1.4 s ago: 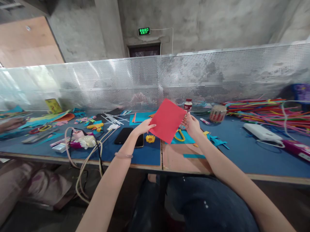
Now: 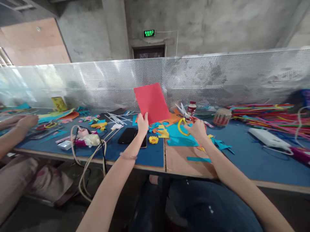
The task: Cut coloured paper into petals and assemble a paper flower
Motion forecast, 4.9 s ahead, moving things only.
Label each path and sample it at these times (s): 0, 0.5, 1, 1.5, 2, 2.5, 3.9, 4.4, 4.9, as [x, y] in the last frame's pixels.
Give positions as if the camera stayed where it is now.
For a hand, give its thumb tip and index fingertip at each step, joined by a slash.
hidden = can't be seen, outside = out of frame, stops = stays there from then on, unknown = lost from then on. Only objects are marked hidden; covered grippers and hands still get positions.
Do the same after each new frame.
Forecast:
red paper sheet: [152, 103] [159, 104] [167, 112] [171, 117] [171, 119] [173, 121] [168, 120] [170, 116] [178, 118]
scissors with yellow and red handles: [188, 126] [189, 120] [193, 123] [196, 125] [196, 124] [197, 124] hidden [176, 124] [183, 124]
left hand: [147, 112]/[147, 112] [151, 114]/[151, 113] [158, 118]/[158, 116] [161, 121]/[162, 118] [162, 122]/[163, 119] [163, 123]/[164, 121] [160, 123]/[158, 124] [163, 125]/[159, 123] [172, 132]/[164, 131]

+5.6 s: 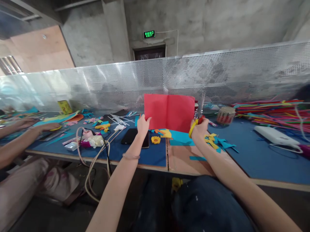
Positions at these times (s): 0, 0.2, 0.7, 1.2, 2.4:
red paper sheet: [169, 113] [172, 111] [154, 106] [153, 105] [167, 85]
scissors with yellow and red handles: [199, 120] [205, 118] [191, 116] [195, 114] [178, 124]
left hand: [151, 117]/[149, 116] [150, 116]/[149, 114] [141, 114]/[140, 114] [141, 113]/[140, 112] [146, 104]/[145, 102]
right hand: [193, 120]/[199, 119] [197, 120]/[204, 119] [189, 119]/[192, 119] [192, 114]/[193, 120] [174, 126]/[175, 126]

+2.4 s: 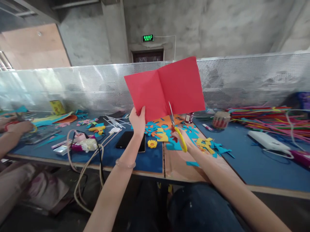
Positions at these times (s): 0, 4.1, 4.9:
red paper sheet: [165, 89] [163, 147] [154, 149]
scissors with yellow and red handles: [175, 128] [188, 127] [182, 128]
left hand: [143, 107]/[142, 105] [139, 103]/[145, 114] [142, 123]/[142, 122]
right hand: [171, 130]/[172, 130] [178, 130]/[179, 132] [174, 131]/[174, 131]

